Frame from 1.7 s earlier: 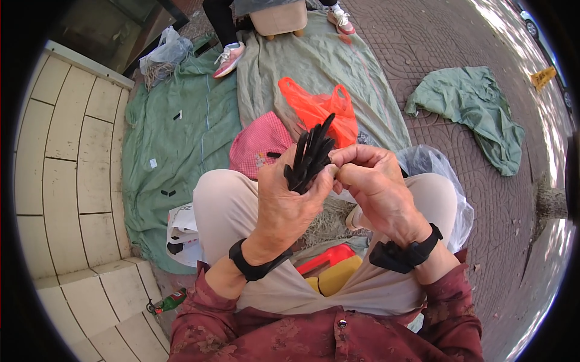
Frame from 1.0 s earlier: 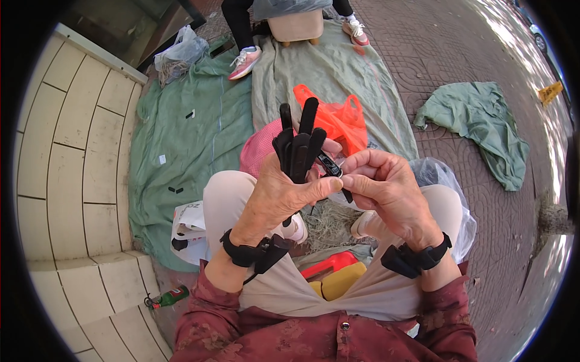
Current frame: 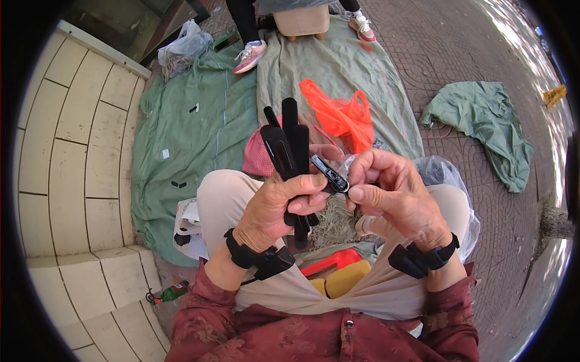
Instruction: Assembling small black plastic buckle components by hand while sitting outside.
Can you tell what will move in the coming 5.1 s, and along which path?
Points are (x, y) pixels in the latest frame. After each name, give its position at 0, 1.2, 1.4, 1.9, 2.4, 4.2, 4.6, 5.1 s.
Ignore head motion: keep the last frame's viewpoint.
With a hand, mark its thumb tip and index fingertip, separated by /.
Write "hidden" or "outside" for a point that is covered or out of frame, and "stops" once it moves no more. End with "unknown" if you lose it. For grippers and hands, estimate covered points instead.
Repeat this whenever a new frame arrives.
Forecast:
bundle of black straps: (292, 165) (305, 154) (305, 152) (305, 154) (302, 151) (319, 167) (324, 166) (280, 148)
black strap with metal buckle: (333, 178) (344, 156) (344, 155) (338, 161) (337, 158) (344, 168) (347, 164) (304, 180)
left hand: (319, 180)/(334, 154) (345, 164)/(337, 162) (346, 163)/(340, 157) (350, 160)/(333, 163) (343, 157)/(330, 164) (338, 175)/(334, 177) (340, 172)/(335, 173) (303, 153)/(292, 146)
right hand: (352, 192)/(357, 182) (351, 173)/(359, 171) (348, 176)/(351, 174) (338, 186)/(340, 184) (338, 186)/(341, 182) (355, 157)/(353, 157) (356, 151)/(356, 157) (324, 147)/(331, 148)

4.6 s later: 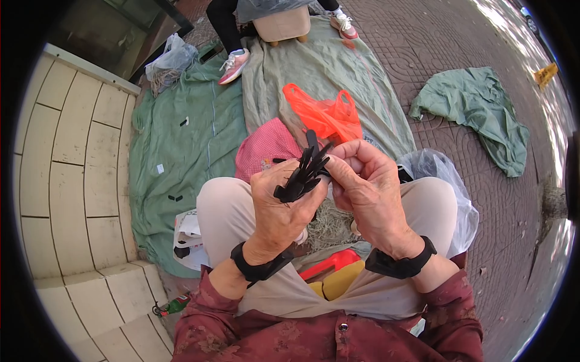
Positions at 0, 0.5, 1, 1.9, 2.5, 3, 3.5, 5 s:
bundle of black straps: (304, 174) (264, 157) (266, 148) (296, 158) (302, 160) (249, 162) hidden (268, 131)
black strap with metal buckle: (325, 170) (288, 188) (291, 182) (317, 163) (324, 165) hidden hidden (298, 166)
left hand: (320, 178)/(315, 179) (287, 161)/(276, 155) (284, 155)/(270, 148) (314, 168)/(310, 172) (318, 173)/(313, 176) (280, 169)/(278, 158) (303, 151)/(300, 143) (294, 157)/(295, 159)
right hand: (332, 157)/(333, 163) (303, 154)/(312, 154) (301, 161)/(313, 156) (326, 170)/(331, 171) (329, 170)/(336, 171) (301, 163)/(315, 165) (293, 142)/(313, 130) (305, 142)/(309, 143)

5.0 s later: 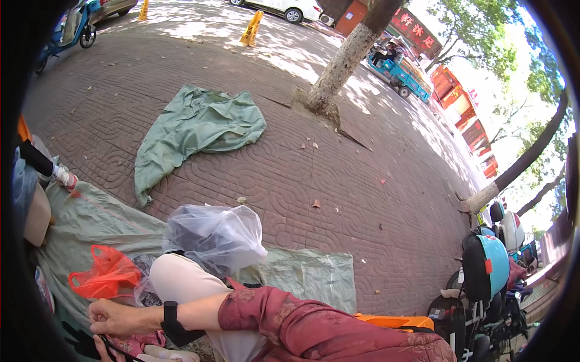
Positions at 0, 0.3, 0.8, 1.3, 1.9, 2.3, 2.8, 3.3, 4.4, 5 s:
bundle of black straps: (83, 342) (92, 351) (97, 351) (104, 351) (104, 342) (104, 347) (105, 350) (95, 346) (106, 352) (107, 349)
black strap with metal buckle: (111, 344) (118, 350) (120, 349) (128, 355) (129, 349) (122, 350) (124, 350) (109, 332) hidden hidden
left hand: (103, 342)/(107, 341) (106, 342)/(105, 339) (114, 342)/(86, 322) (114, 344)/(98, 331) (117, 339)/(111, 334) (115, 339)/(109, 335) (116, 339)/(111, 339) (96, 334)/(103, 333) (85, 340)/(92, 329) (87, 335)/(94, 326)
right hand: (96, 329)/(99, 326) (100, 334)/(105, 333) (104, 337)/(108, 333) (106, 341)/(106, 335) (105, 331)/(101, 327) (106, 338)/(98, 329) (103, 326)/(94, 316) (93, 305)/(94, 305) (94, 312)/(98, 322) (95, 317)/(99, 328)

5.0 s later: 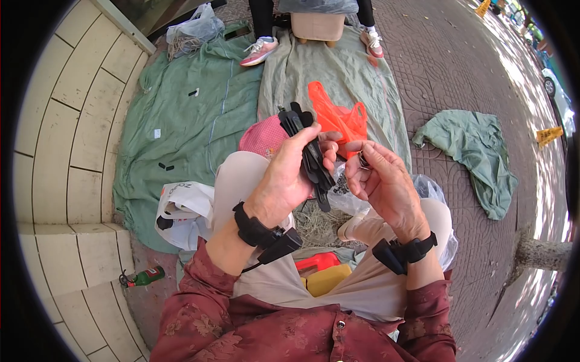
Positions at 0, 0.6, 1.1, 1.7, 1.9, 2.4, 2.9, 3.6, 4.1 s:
bundle of black straps: (310, 154) (322, 158) (330, 153) (346, 164) (326, 147) (314, 137) (309, 134) (314, 137) (308, 131)
small metal buckle: (363, 160) (360, 150) (359, 169) (356, 160) (355, 156) (351, 148) (346, 143) (344, 142) (350, 145)
single black strap: hidden hidden hidden (385, 154) (382, 160) (373, 177) (365, 167) (365, 181) (372, 181)
left hand: (316, 124)/(334, 136) (344, 141)/(347, 151) (359, 164)/(354, 165) (363, 185)/(355, 188) (349, 162)/(343, 166) (345, 142)/(344, 141) (340, 139)/(338, 140) (341, 140)/(341, 137) (343, 139)/(343, 138)
right hand: (371, 145)/(352, 150) (369, 144)/(361, 146) (374, 146)/(369, 151) (395, 136)/(398, 135) (394, 142)/(401, 131) (370, 155)/(366, 148) (372, 163)/(370, 154) (364, 161)/(360, 160) (369, 166)/(362, 162)

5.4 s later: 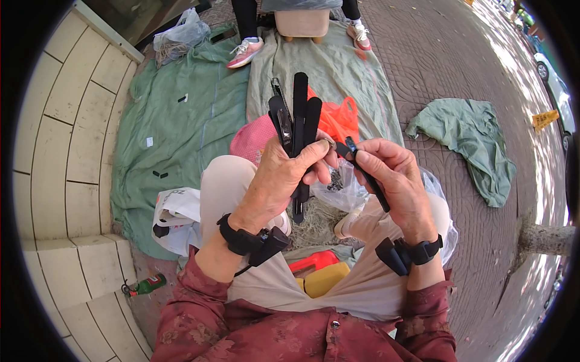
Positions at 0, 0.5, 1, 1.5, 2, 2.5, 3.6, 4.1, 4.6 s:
bundle of black straps: (297, 136) (295, 138) (302, 139) (305, 142) (298, 138) (306, 137) (357, 155) (361, 155) (300, 139)
small metal buckle: (331, 146) (334, 155) (333, 162) (337, 166) (328, 158) hidden hidden hidden (332, 147)
single black strap: (367, 175) (364, 182) (361, 189) (361, 189) (358, 186) (353, 186) (367, 182) (367, 185) (367, 166)
left hand: (325, 141)/(329, 142) (327, 148)/(331, 147) (329, 155)/(334, 152) (338, 156)/(334, 154) (326, 147)/(327, 159) (333, 148)/(328, 148) (359, 171)/(352, 165) (360, 170)/(354, 159) (323, 132)/(331, 140)
right hand: (360, 156)/(353, 157) (354, 166)/(348, 168) (351, 167)/(343, 175) (346, 166)/(340, 172) (349, 163)/(341, 167) (350, 151)/(341, 156) (376, 135)/(354, 129) (372, 138)/(355, 132) (373, 142)/(367, 151)

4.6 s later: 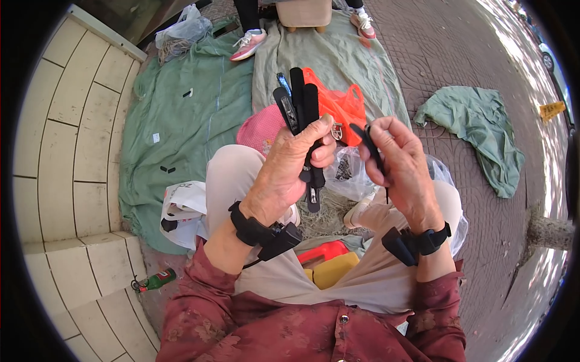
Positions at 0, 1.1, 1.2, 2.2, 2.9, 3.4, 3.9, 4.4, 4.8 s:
bundle of black straps: (304, 125) (320, 126) (301, 118) (302, 124) (311, 129) (299, 123) (314, 127) (305, 125) (300, 123)
small metal buckle: (337, 132) (340, 137) (341, 137) (340, 134) (352, 138) (338, 140) (338, 144) stops
single black strap: (374, 152) (369, 166) (365, 161) (358, 163) (359, 144) (364, 153) (353, 154) (355, 156) (357, 159)
left hand: (327, 118)/(336, 125) (354, 134)/(346, 140) (338, 120)/(333, 131) (330, 122)/(336, 125) (350, 140)/(347, 129) (341, 130)/(332, 132) (345, 136)/(333, 146) (338, 133)/(335, 141) (337, 133)/(328, 142)
right hand: (380, 126)/(373, 136) (359, 143)/(356, 148) (358, 141)/(353, 143) (350, 144)/(348, 129) (358, 148)/(364, 135) (348, 153)/(357, 148) (341, 159)/(347, 150) (344, 166)/(354, 156) (343, 162)/(355, 153)

